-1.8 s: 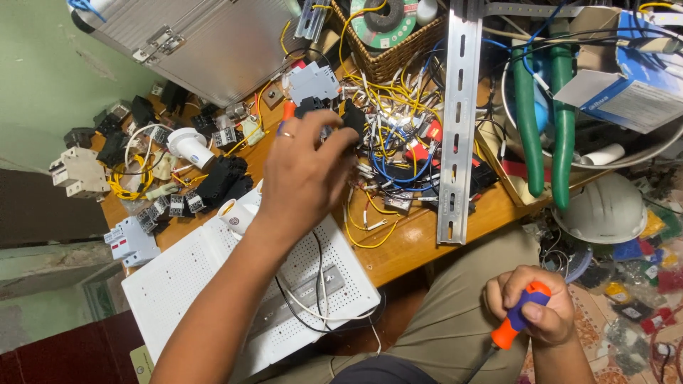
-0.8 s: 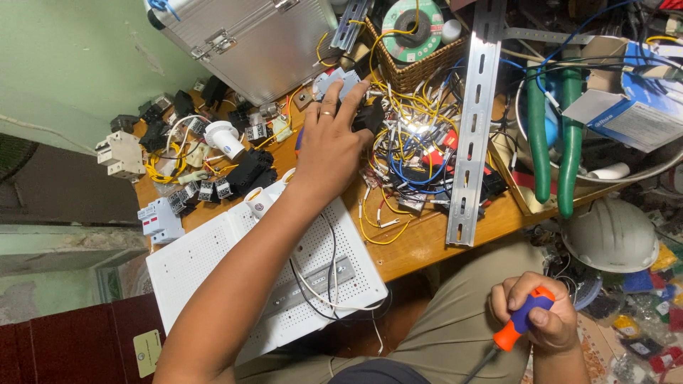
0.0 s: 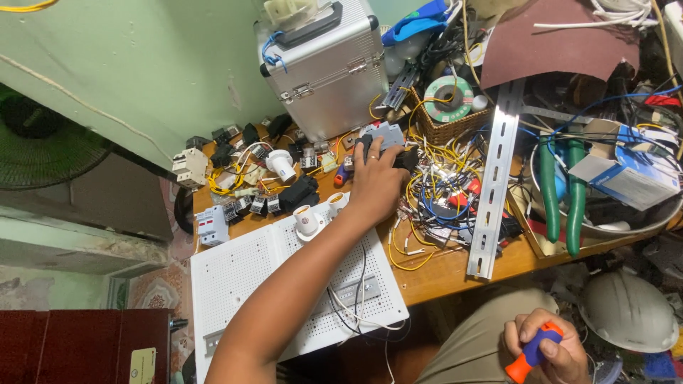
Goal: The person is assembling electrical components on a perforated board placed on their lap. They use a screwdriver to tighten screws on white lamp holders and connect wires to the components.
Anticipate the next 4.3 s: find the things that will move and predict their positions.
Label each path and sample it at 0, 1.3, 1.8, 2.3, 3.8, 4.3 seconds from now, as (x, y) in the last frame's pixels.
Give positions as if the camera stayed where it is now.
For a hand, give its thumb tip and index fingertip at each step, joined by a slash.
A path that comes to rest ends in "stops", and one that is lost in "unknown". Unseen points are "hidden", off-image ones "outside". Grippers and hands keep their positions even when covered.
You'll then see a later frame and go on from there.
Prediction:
orange and blue screwdriver: (527, 358) (522, 360) (512, 353) (512, 344) (271, 247) (259, 208)
left hand: (401, 181)/(407, 187) (352, 171)/(348, 167) (282, 214)/(284, 212) (287, 228)/(286, 217) (307, 251)/(292, 206) (307, 251)/(292, 207)
right hand: (543, 342)/(524, 340) (541, 345)/(522, 341) (530, 336)/(517, 331) (531, 329)/(523, 325) (270, 254)/(287, 225) (241, 187)/(264, 185)

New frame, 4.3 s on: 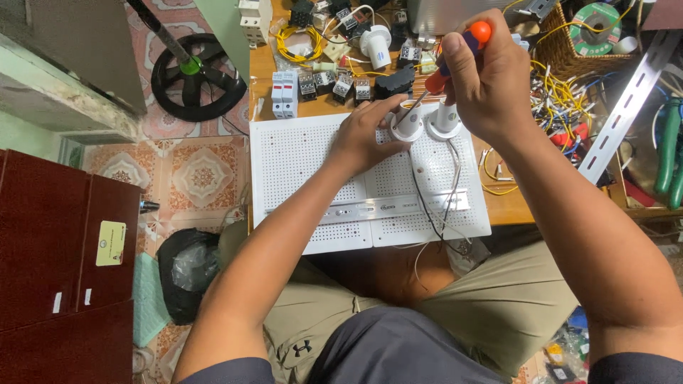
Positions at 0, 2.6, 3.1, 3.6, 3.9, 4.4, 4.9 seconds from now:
orange and blue screwdriver: (443, 73) hidden (424, 69) (427, 55) (432, 64) (419, 63) (423, 67)
left hand: (407, 150)/(407, 96) (409, 141)/(409, 93) (412, 139)/(409, 99) (418, 138)/(411, 102) (415, 138)/(407, 102) stops

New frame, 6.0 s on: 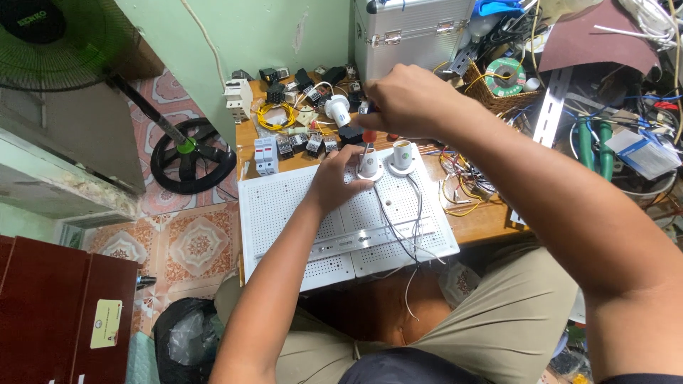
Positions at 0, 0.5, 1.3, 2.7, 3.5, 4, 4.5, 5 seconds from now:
right hand: (353, 124)/(389, 116) (346, 122)/(387, 118) (365, 134)/(366, 117) (359, 131)/(365, 116) (365, 138)/(367, 111) (372, 133)/(377, 108) (357, 132)/(365, 112) (364, 135)/(369, 117)

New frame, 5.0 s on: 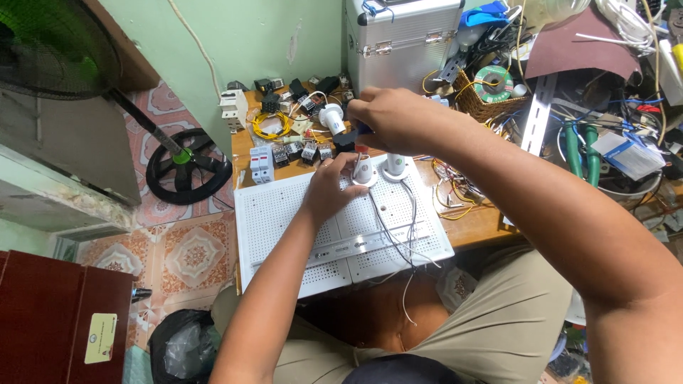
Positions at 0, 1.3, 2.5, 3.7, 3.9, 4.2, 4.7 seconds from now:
right hand: (358, 141)/(362, 124) (353, 141)/(363, 125) (343, 132)/(372, 126) (361, 141)/(372, 124) (364, 142)/(373, 124) (357, 145)/(367, 123) (351, 141)/(365, 123)

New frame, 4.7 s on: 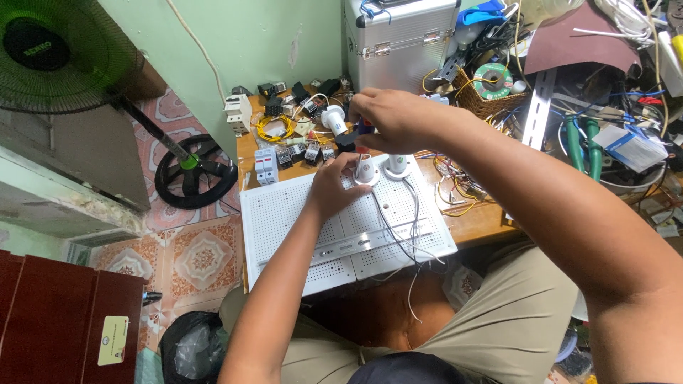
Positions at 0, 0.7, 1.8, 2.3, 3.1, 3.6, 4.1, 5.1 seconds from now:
left hand: (374, 186)/(362, 161) (373, 188)/(363, 161) (374, 189)/(362, 162) (370, 189)/(362, 164) (370, 194)/(362, 161) (369, 195)/(363, 162) (365, 183)/(360, 158) (364, 148)/(356, 142)
right hand: (352, 140)/(365, 123) (358, 146)/(374, 127) (356, 133)/(362, 121) (353, 141)/(356, 127) (349, 136)/(370, 125) (354, 134)/(373, 135) (356, 139)/(352, 119) (347, 133)/(353, 121)

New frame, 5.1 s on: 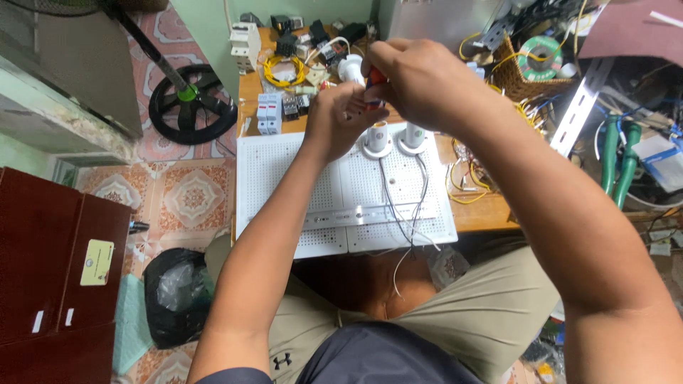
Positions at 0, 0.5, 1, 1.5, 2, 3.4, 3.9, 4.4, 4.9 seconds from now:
orange and blue screwdriver: (375, 96) (367, 99) (387, 101) (381, 98) (380, 95) (378, 108) (386, 103) stops
left hand: (387, 112)/(378, 103) (372, 115)/(379, 110) (383, 107)/(390, 111) (390, 109)/(388, 107) (384, 106)/(381, 106) (390, 157)/(374, 127) (388, 156)/(374, 121) stops
right hand: (372, 91)/(381, 77) (348, 95)/(365, 75) (369, 90)/(392, 72) (379, 100)/(394, 79) (363, 84)/(400, 80) (366, 116)/(387, 102) (381, 109)/(391, 81) (383, 114)/(389, 88) (375, 104)/(400, 80)

